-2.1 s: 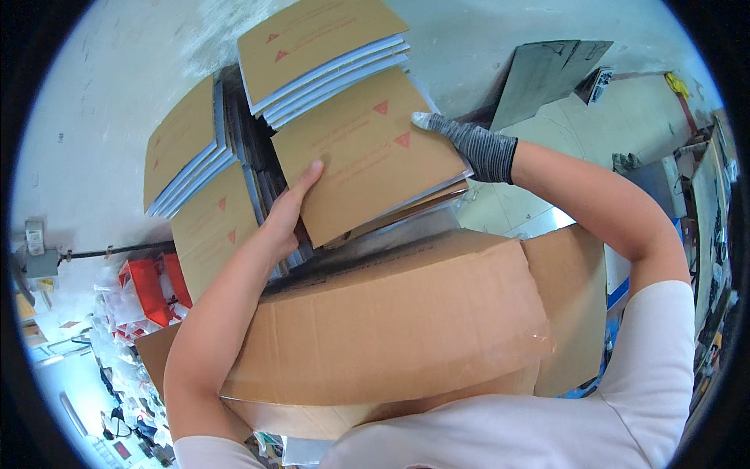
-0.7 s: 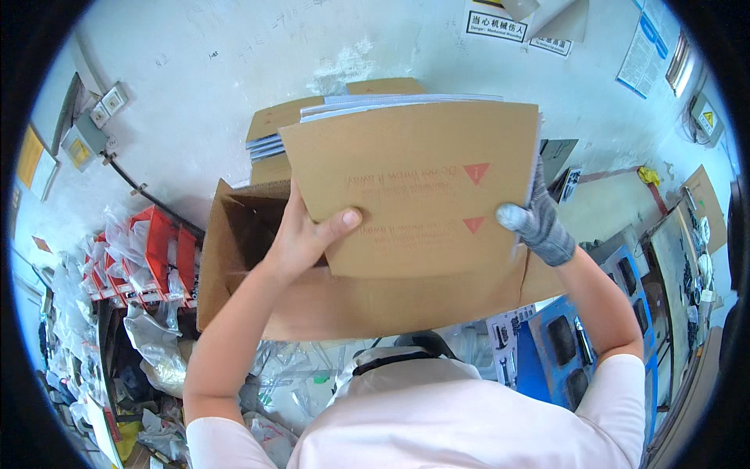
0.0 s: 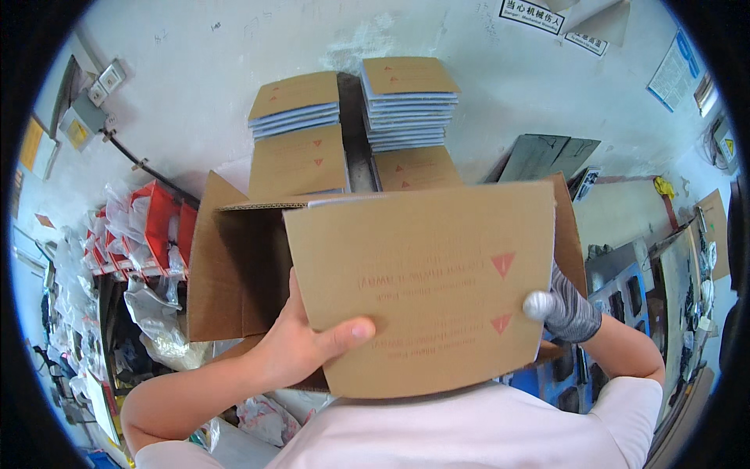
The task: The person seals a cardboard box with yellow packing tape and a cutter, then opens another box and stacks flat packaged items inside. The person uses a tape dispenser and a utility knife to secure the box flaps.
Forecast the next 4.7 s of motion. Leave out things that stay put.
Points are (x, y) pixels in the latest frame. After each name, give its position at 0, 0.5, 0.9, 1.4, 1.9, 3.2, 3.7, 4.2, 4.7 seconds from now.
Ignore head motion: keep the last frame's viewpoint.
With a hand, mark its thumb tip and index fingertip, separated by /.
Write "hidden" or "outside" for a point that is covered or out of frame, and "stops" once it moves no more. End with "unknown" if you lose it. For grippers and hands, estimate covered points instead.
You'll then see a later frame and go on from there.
stack of flat cardboard-backed packages: (422, 287) (365, 289) (319, 268) (337, 300) (332, 303) (334, 311) stops
left hand: (368, 325)/(343, 265) (313, 351)/(300, 291) (271, 344)/(244, 262) (277, 331)/(272, 271) (256, 324)/(261, 293) (278, 343)/(276, 336) (264, 341)/(268, 307) (301, 292)/(300, 264) (304, 309)/(304, 274)
right hand: (530, 303)/(507, 228) (452, 333)/(453, 231) (389, 333)/(381, 246) (387, 331)/(372, 296) (403, 327)/(388, 296) (362, 280)/(338, 270) (348, 297)/(330, 274) (354, 291)/(334, 268) (363, 300)/(344, 274)

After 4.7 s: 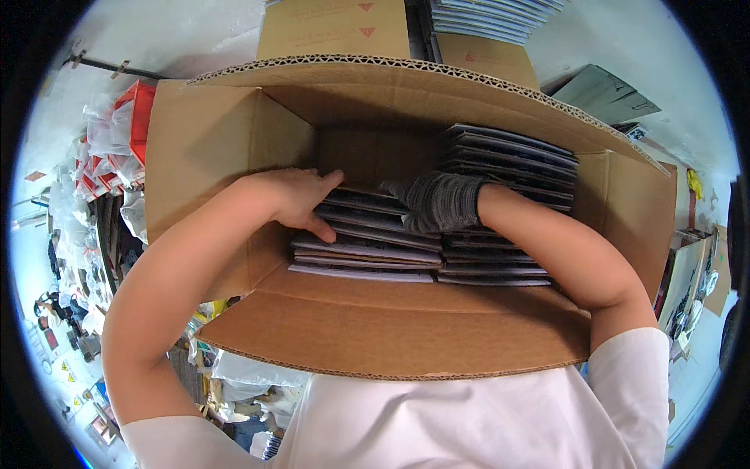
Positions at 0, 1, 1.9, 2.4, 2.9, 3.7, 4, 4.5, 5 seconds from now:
stack of flat cardboard-backed packages: (367, 234) (367, 225) (367, 222) (365, 224) (367, 231) (360, 230) (360, 224) (357, 222) (357, 228)
left hand: (332, 236)/(330, 183) (320, 253)/(332, 244) (313, 241)/(313, 239) (316, 245)/(339, 229) (313, 237)/(313, 231) (316, 264)/(311, 261) (310, 269)/(308, 268) (325, 256)/(338, 248) (334, 262)/(360, 249)
right hand: (408, 227)/(384, 187) (410, 225)/(381, 170) (406, 215)/(394, 172) (408, 218)/(391, 175) (408, 238)/(383, 187) (404, 246)/(377, 173) (407, 237)/(379, 163) (399, 238)/(378, 163) (387, 247)/(365, 182)

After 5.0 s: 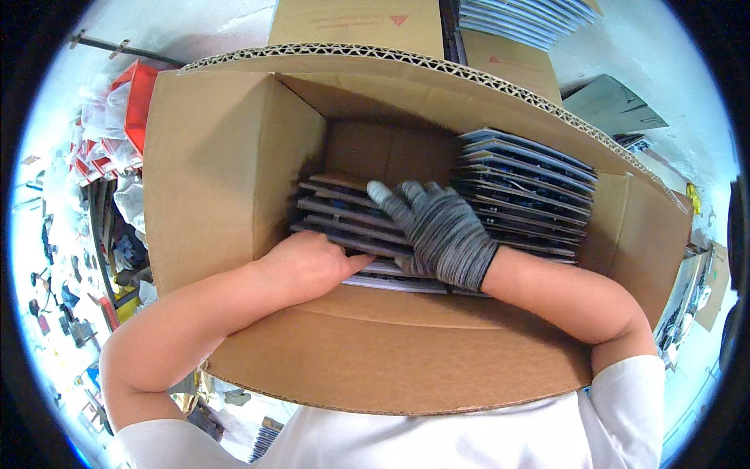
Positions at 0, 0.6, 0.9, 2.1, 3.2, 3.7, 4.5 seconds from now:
stack of flat cardboard-backed packages: (369, 232) (371, 227) (367, 237) (373, 243) (385, 237) (383, 249) (386, 249)
left hand: (342, 266)/(370, 253) (317, 255)/(304, 256) (339, 190)/(337, 176) (343, 197)/(339, 207) (367, 174)/(362, 184) (384, 187)/(371, 190) (387, 195)/(373, 203)
right hand: (400, 254)/(381, 183) (411, 259)/(389, 175) (413, 280)/(388, 185) (406, 247)/(399, 198) (419, 211)/(417, 193) (397, 208)/(402, 196) (544, 9)/outside

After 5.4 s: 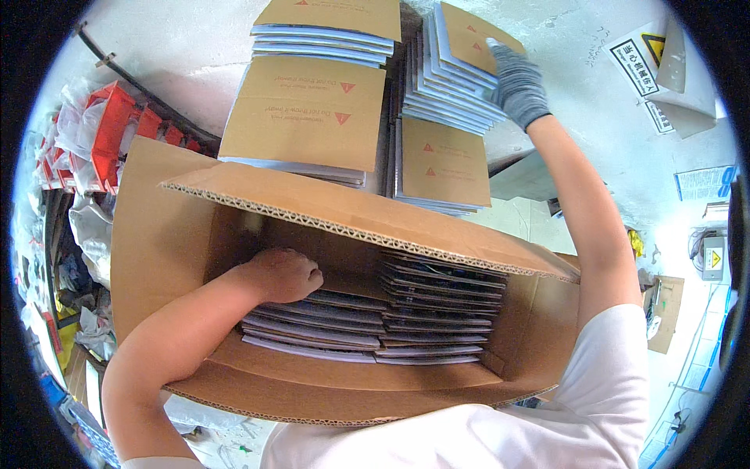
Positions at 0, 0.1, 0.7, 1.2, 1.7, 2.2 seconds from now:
left hand: (315, 277)/(304, 281) (316, 276)/(304, 281) (319, 276)/(304, 280) (320, 278)/(305, 280) (324, 271)/(314, 268) (322, 276)/(309, 280)
right hand: (484, 88)/(488, 42) (468, 88)/(471, 39) (437, 74)/(454, 32) (438, 64)/(427, 30) (458, 65)/(463, 29) (456, 62)/(451, 26)

